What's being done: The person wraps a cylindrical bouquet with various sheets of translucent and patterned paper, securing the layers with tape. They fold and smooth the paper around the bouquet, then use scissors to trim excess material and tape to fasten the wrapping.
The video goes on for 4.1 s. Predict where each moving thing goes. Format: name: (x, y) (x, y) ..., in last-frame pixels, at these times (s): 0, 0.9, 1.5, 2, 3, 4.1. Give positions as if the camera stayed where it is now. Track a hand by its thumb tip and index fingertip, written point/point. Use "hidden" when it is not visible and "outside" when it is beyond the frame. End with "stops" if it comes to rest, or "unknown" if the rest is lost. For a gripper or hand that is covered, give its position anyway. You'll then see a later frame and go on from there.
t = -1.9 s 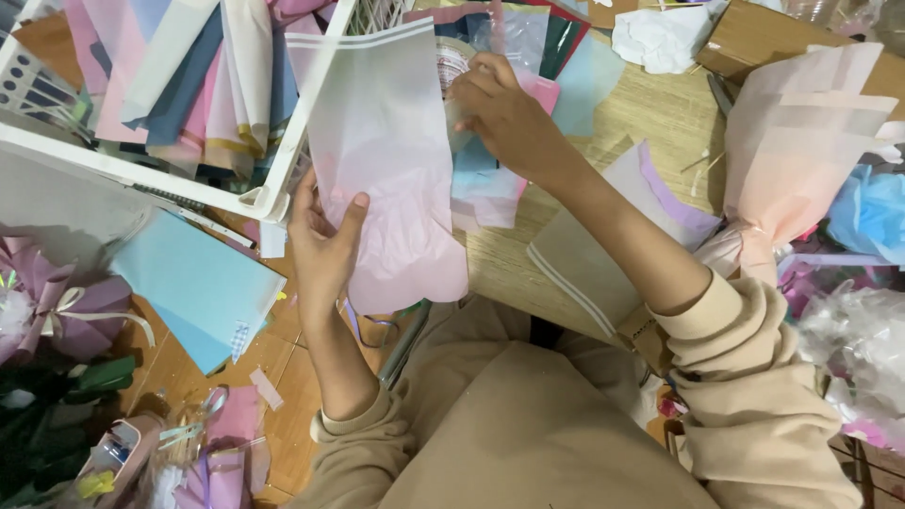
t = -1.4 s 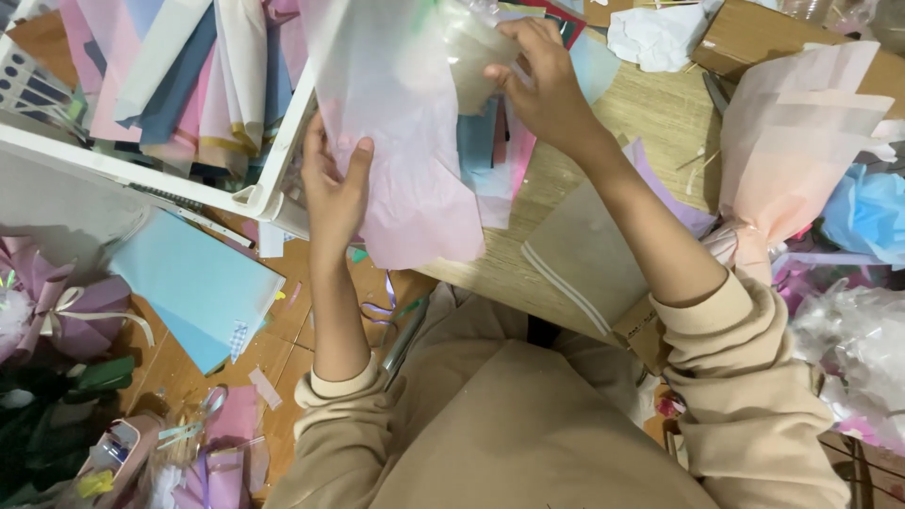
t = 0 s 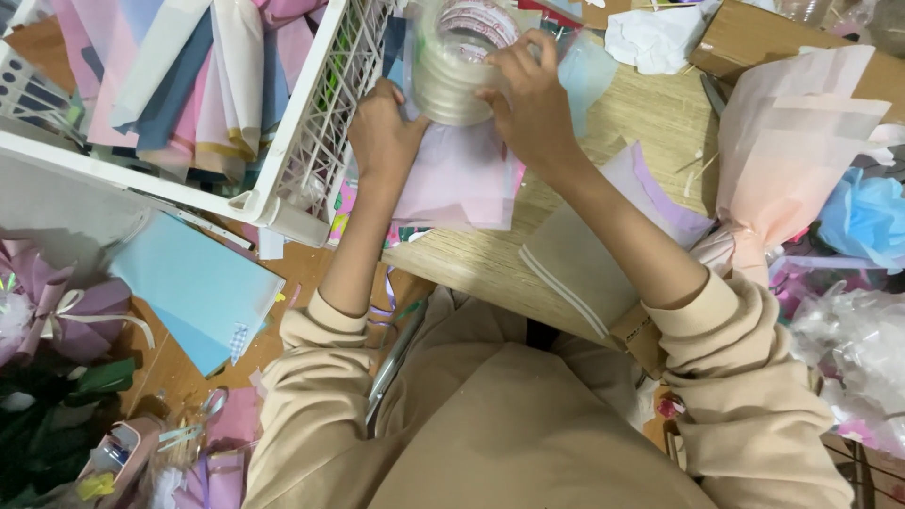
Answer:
stack of clear tape rolls: (461, 59) (450, 78) stops
translucent sheet with lilac border and white stripes: (608, 243) (608, 243) (616, 239) (624, 260) (604, 251) (584, 256)
paper-wrapped bouquet with cardboard base: (764, 191) (764, 191) (764, 191) (771, 209) (843, 225) (685, 171)
left hand: (433, 108)/(399, 106) (455, 229)/(413, 149) (489, 237)/(486, 216) (566, 248)/(556, 243) (523, 236)/(530, 235) (515, 251)/(525, 249)
right hand: (471, 88)/(487, 62) (469, 128)/(460, 76) (561, 237)/(562, 233) (716, 256)/(738, 217) (757, 301)/(822, 269) (643, 259)/(703, 216)

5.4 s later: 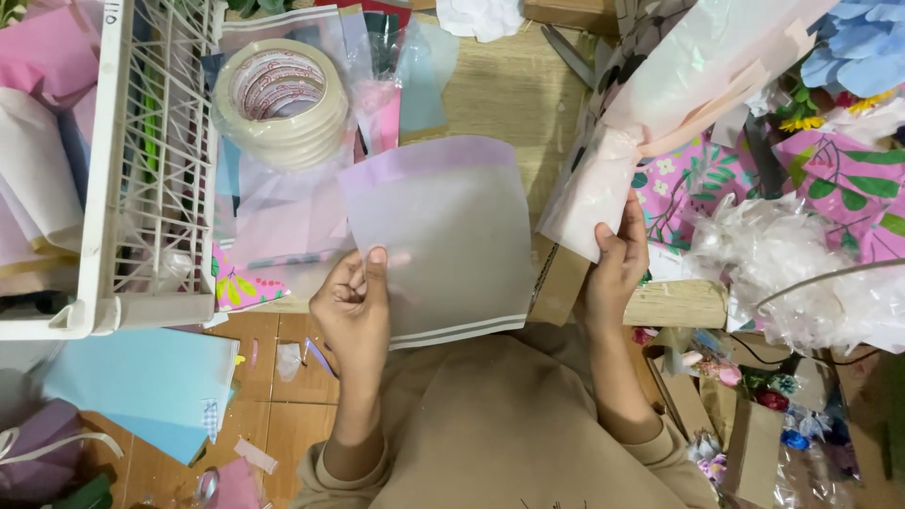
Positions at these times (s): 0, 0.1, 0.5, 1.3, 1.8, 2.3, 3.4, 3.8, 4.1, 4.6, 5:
translucent sheet with lilac border and white stripes: (445, 240) (442, 237) (425, 228) (438, 232) (460, 235) (479, 244) (487, 294) (494, 290) (493, 295) (515, 326) (559, 321)
left hand: (378, 250)/(390, 243) (371, 257)/(380, 252) (365, 245)/(373, 236) (375, 250)/(379, 244) (396, 249)/(402, 242) (507, 300)/(501, 286) (537, 255)/(520, 259) (532, 249)/(515, 253) (531, 253)/(513, 258) (516, 261)/(510, 258) (557, 291)/(566, 278)
right hand: (606, 227)/(630, 191) (611, 231)/(635, 198) (636, 218)/(649, 188) (613, 214)/(629, 181) (535, 272)/(562, 241) (563, 271)/(562, 269) (560, 274)/(563, 274) (585, 282)/(585, 284) (577, 292)/(584, 264) (581, 285)/(578, 273) (572, 285)/(567, 278)

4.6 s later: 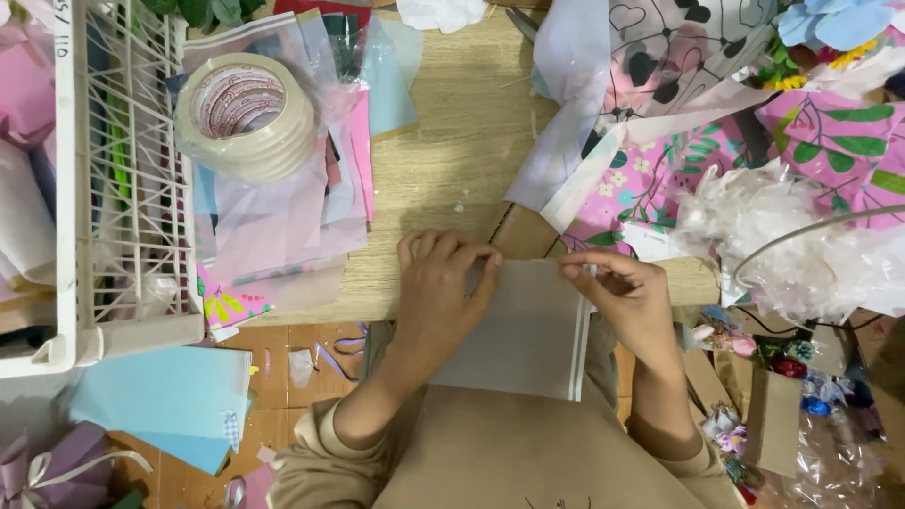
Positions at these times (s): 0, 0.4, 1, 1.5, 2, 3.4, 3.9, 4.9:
translucent sheet with lilac border and white stripes: (502, 322) (545, 315) (550, 343) (550, 334) stops
left hand: (497, 257)/(492, 254) (539, 285)/(548, 271) (544, 294)/(548, 294) (541, 302)/(551, 299) (541, 305)/(551, 309) (538, 313)/(537, 314) (532, 313)/(532, 315) (518, 307)/(515, 312)
right hand: (567, 275)/(563, 263) (556, 277)/(552, 270) (563, 288)/(552, 289) (559, 300)/(551, 299) (563, 301)/(553, 302) (558, 293)/(551, 300) (560, 293)/(554, 297) (584, 283)/(579, 284)

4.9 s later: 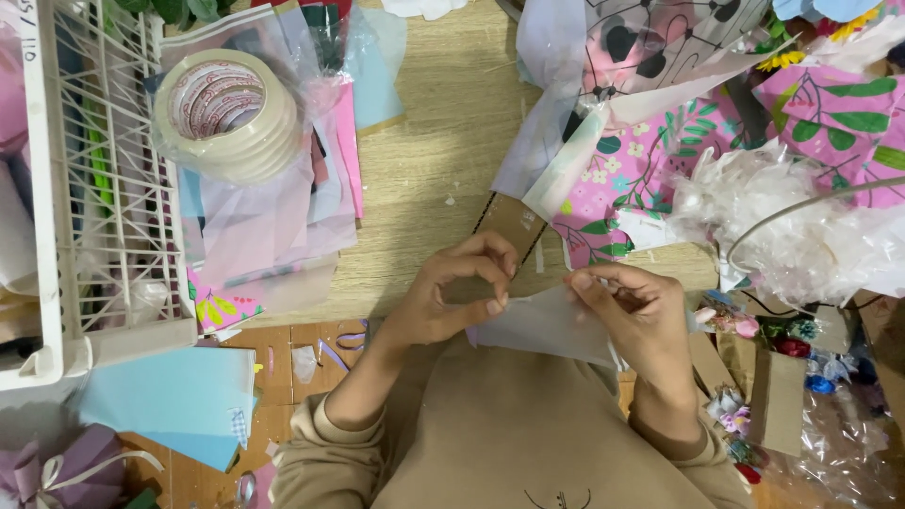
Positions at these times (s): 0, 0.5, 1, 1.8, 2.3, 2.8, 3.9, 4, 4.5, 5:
translucent sheet with lilac border and white stripes: (544, 322) (543, 319) (543, 320) (544, 316) (547, 312) (532, 356) (509, 377) (509, 381) (611, 339) (638, 289)
left hand: (508, 302)/(506, 307) (500, 303)/(498, 308) (493, 304)/(492, 305) (461, 286)/(461, 288) (547, 258)/(557, 254) (570, 266)/(570, 260) (580, 299)/(584, 292) (589, 297)/(593, 291) (711, 244)/(711, 240) (741, 197)/(744, 200)
right hand: (577, 274)/(572, 274) (582, 272)/(578, 274) (590, 272)/(584, 272) (623, 255)/(612, 255) (579, 266)/(569, 265) (593, 276)/(605, 254) (585, 295)/(585, 289) (590, 296)/(591, 286) (675, 269)/(688, 256) (670, 260)/(713, 231)

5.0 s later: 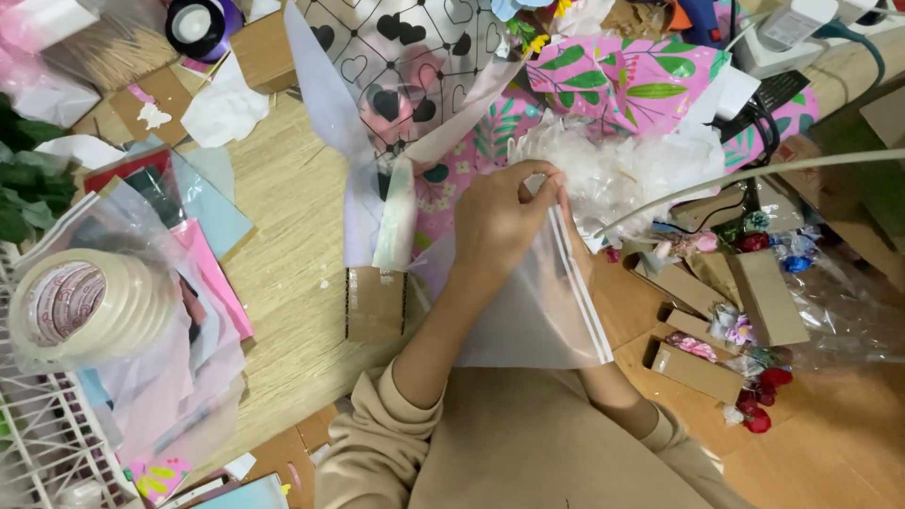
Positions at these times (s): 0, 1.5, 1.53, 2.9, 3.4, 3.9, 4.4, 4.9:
stack of clear tape rolls: (92, 307) (92, 307) (92, 307) (35, 308) outside (65, 333) (61, 375) (63, 376)
translucent sheet with lilac border and white stripes: (516, 290) (414, 311) (410, 313) (106, 293) (147, 326) (174, 308) (173, 276) (171, 249)
left hand: (551, 178)/(558, 178) (332, 279)/(342, 269) (332, 280)/(341, 270) (87, 332)/(85, 326) outside (95, 342)/(71, 316) (92, 384)/(93, 375) (170, 384)/outside
right hand: (534, 251)/(558, 210) (504, 256)/(506, 214) (497, 257)/(503, 208) (144, 295)/(166, 223) (169, 317)/(138, 271) (204, 302)/(182, 244) (211, 253)/(211, 226) (215, 219)/(225, 203)

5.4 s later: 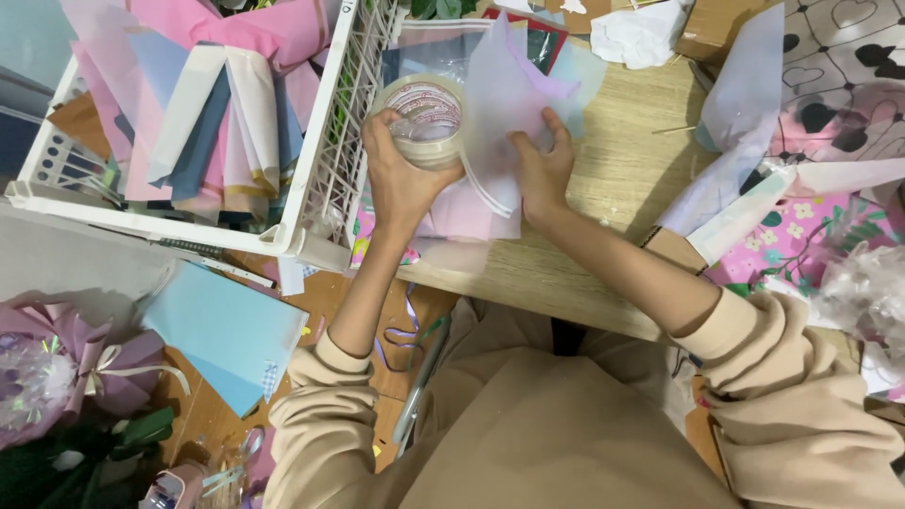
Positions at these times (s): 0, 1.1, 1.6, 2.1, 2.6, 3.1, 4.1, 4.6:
stack of clear tape rolls: (421, 124) (394, 126) (382, 125) (383, 125) (405, 130) (401, 126) (296, 84) (264, 61)
translucent sheet with lilac border and white stripes: (512, 113) (474, 146) (466, 147) (469, 151) (461, 186) stops
left hand: (464, 163)/(400, 113) (448, 157)/(350, 135) (431, 162)/(330, 137) (433, 162)/(339, 137) (456, 169)/(363, 137) (448, 177)/(361, 130) (332, 87)/(219, 46) unknown
right hand: (512, 133)/(549, 110) (464, 171)/(460, 136) (457, 167)/(472, 163) (461, 172)/(466, 156) (466, 153)/(458, 122) (475, 141)/(460, 102) (385, 79)/(366, 28) (335, 80)/(298, 50)

